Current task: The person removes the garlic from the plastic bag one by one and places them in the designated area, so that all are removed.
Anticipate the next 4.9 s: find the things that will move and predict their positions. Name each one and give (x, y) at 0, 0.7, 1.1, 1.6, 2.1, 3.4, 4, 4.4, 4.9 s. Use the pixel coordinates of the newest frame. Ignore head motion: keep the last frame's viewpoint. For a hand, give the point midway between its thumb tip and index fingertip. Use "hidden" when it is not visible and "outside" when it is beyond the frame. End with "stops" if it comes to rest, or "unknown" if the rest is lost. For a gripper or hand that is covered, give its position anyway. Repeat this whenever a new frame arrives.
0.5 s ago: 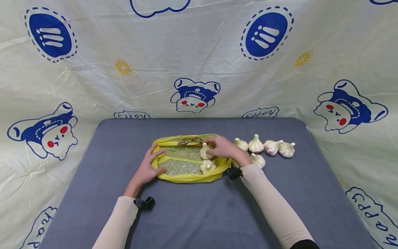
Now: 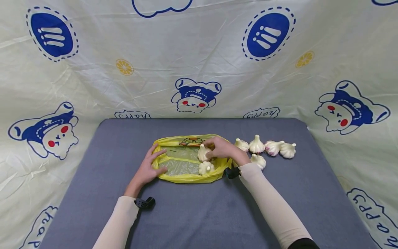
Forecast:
white garlic bulb: (204, 154) (203, 153) (204, 150) (206, 150) (212, 152) (245, 151) (264, 153) (270, 154) (275, 158)
right hand: (211, 151) (210, 150) (211, 147) (214, 147) (222, 150) (256, 151) (275, 152) (280, 153) (286, 156)

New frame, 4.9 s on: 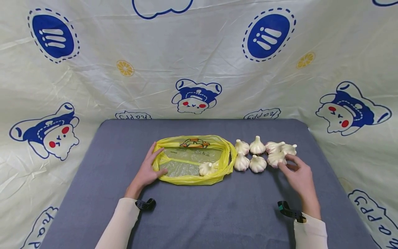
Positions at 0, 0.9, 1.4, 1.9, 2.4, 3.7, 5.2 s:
white garlic bulb: (206, 169) (206, 169) (206, 169) (206, 169) (206, 169) (206, 169) (191, 167)
right hand: (287, 157) (284, 161) (285, 161) (284, 160) (281, 148) (217, 156) (195, 164)

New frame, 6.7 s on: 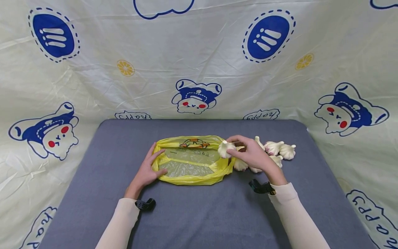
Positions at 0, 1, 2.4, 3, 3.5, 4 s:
white garlic bulb: (226, 149) (265, 147) (294, 163) (291, 166) stops
right hand: (233, 146) (273, 143) (302, 160) (300, 161) stops

